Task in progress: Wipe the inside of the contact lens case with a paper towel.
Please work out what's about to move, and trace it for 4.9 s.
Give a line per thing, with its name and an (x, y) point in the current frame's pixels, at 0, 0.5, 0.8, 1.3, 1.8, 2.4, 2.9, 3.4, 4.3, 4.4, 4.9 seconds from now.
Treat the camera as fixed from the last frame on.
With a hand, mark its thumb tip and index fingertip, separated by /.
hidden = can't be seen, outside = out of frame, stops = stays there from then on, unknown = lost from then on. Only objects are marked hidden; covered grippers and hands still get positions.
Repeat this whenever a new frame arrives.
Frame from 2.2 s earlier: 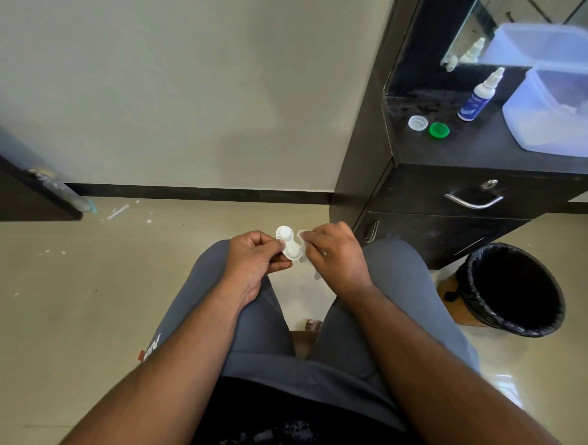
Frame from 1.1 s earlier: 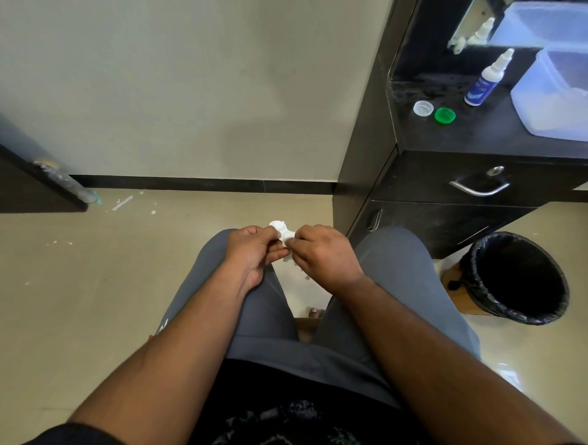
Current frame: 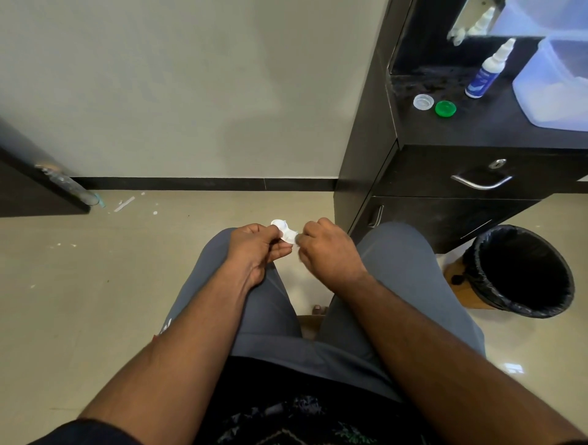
white contact lens case: (285, 231) (288, 232) (291, 227) (296, 225) (308, 231) (292, 222) (294, 222) (295, 232) (292, 235) (287, 236) (293, 231)
crumpled white paper towel: (297, 246) (303, 254) (308, 250) (310, 255) (316, 248) (309, 251) (316, 243) (308, 242) (306, 250) (306, 251) (304, 255)
left hand: (281, 235)/(276, 235) (284, 234)/(280, 235) (290, 233)/(283, 236) (297, 234)/(292, 238) (306, 238)/(299, 242) (290, 229)/(286, 234) (293, 230)/(289, 234) (291, 231)/(290, 235) (289, 242)/(290, 243) (285, 236)/(285, 239) (288, 231)/(289, 235)
right hand: (299, 246)/(300, 240) (305, 233)/(299, 229) (311, 229)/(307, 222) (314, 234)/(312, 232) (320, 223)/(319, 221) (313, 229)/(310, 222) (319, 221)/(318, 216) (310, 236)/(303, 229) (302, 253)/(288, 255) (305, 254)/(291, 254) (307, 238)/(298, 231)

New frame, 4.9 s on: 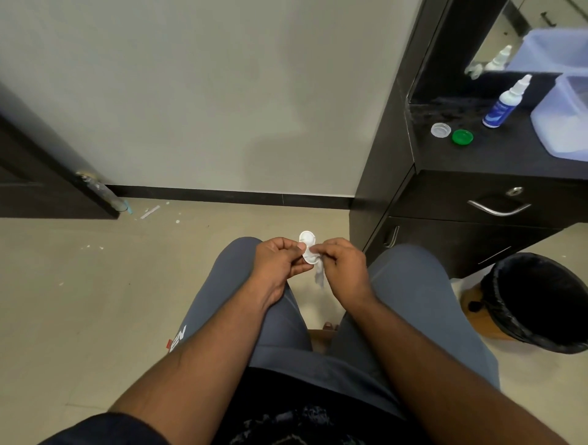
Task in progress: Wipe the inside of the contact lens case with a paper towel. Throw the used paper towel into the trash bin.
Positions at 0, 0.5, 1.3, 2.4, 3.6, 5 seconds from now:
white contact lens case: (309, 247) (309, 246) (312, 255) (325, 235) (451, 155) (452, 155)
crumpled white paper towel: (319, 271) (317, 268) (326, 246) (337, 236) (475, 190) (513, 301)
left hand: (304, 247)/(305, 251) (303, 244)/(304, 247) (307, 252)/(306, 256) (325, 228)/(323, 233) (454, 143)/(466, 143) outside
right hand: (323, 254)/(314, 247) (326, 251)/(316, 247) (332, 238)/(323, 231) (340, 229)/(335, 221) (481, 186)/(484, 175) (534, 314)/(521, 307)

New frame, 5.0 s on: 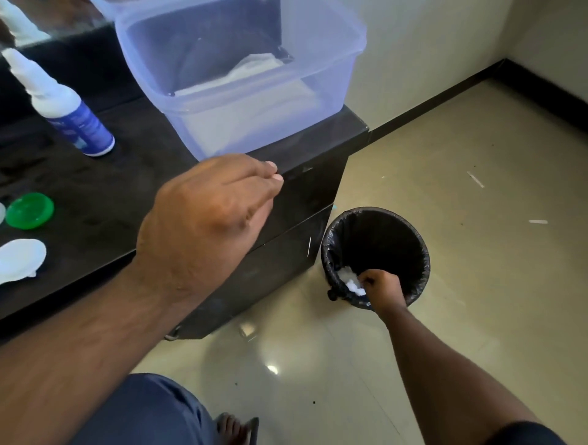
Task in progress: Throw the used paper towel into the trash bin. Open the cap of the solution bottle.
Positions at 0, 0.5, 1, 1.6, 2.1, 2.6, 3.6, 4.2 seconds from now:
solution bottle with blue label: (75, 122) (75, 122) (75, 122) (66, 138) (73, 138) (73, 131) (62, 134) (67, 134)
small white bottle cap: (28, 72) (28, 72) (28, 72) (22, 94) (16, 95) (11, 89) outside outside
left hand: (270, 181)/(272, 183) (263, 196)/(273, 191) outside outside outside/(12, 82) outside/(0, 128) outside outside
right hand: (372, 285)/(359, 284) (345, 255)/(335, 254) (60, 191)/(61, 153) (19, 154)/(12, 113) (29, 153)/(37, 119) (43, 150)/(36, 137) (11, 156)/(36, 127) (14, 152)/(39, 117)

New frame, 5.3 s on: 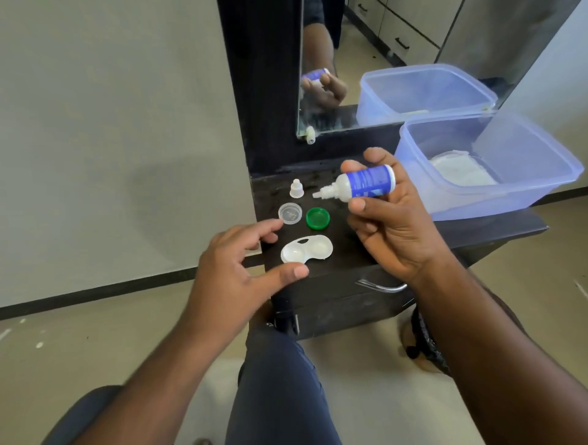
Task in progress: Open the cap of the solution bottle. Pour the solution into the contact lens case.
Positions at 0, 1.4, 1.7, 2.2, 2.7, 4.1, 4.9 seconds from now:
solution bottle with blue label: (364, 184) (316, 206) (317, 202) (299, 199) (305, 203) (308, 203) (338, 194)
left hand: (307, 270)/(288, 222) (304, 268)/(290, 231) stops
right hand: (345, 206)/(366, 160) (305, 228)/(301, 193) (306, 221)/(302, 188) (289, 225)/(280, 189) (293, 221)/(287, 194) (296, 219)/(293, 191) (327, 205)/(321, 184)

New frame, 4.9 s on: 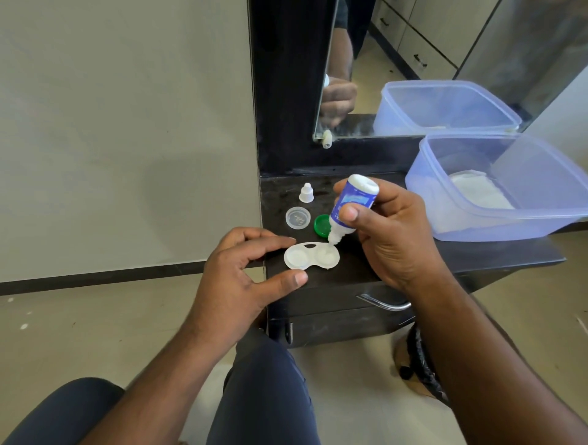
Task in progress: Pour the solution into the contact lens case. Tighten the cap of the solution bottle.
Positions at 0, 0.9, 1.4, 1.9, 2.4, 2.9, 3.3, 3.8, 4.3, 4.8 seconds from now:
solution bottle with blue label: (354, 202) (364, 199) (356, 206) (367, 199) (359, 206) (361, 188) (365, 187) (362, 189) (362, 202) (370, 201)
small white bottle cap: (307, 193) (307, 193) (307, 193) (307, 193) (307, 193) (307, 193) (308, 194) (319, 175) (336, 168) (351, 169)
left hand: (307, 278)/(300, 240) (307, 278)/(299, 239) (311, 278)/(299, 239) (308, 277)/(301, 239) (307, 277)/(299, 238) (278, 195)/(283, 183) (316, 188)/(316, 183) (320, 163)/(316, 167) (334, 171)/(345, 153) (358, 157)/(344, 123)
right hand: (341, 212)/(336, 190) (361, 203)/(349, 181) (345, 215)/(338, 192) (359, 208)/(350, 182) (348, 216)/(344, 191) (359, 181)/(383, 182) (363, 177)/(387, 177) (345, 202)/(365, 180) (369, 174)/(363, 183) (389, 169)/(377, 184)

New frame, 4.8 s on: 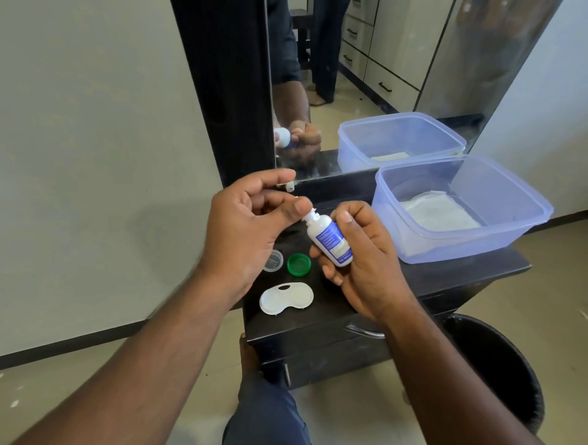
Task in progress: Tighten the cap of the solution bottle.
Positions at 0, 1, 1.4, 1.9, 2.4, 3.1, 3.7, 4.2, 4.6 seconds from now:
solution bottle with blue label: (330, 240) (327, 231) (322, 236) (326, 229) (323, 234) (327, 229) (327, 229) (326, 223) (318, 226)
small white bottle cap: (308, 213) (304, 212) (307, 200) (310, 196) (298, 207) (313, 196) (318, 194) (309, 193) (321, 192)
left hand: (310, 203)/(295, 173) (308, 199)/(294, 194) (301, 203)/(306, 188) (304, 205)/(311, 183) (320, 191)/(290, 208) (309, 198)/(320, 181) (307, 181)/(310, 177) (316, 192)/(318, 181) (325, 190)/(332, 177)
right hand: (341, 209)/(333, 224) (301, 244)/(325, 223) (317, 229)/(313, 222) (310, 234)/(324, 221) (299, 245)/(321, 226) (315, 227)/(324, 222) (326, 223)/(324, 216) (308, 234)/(323, 216) (298, 247)/(314, 212)

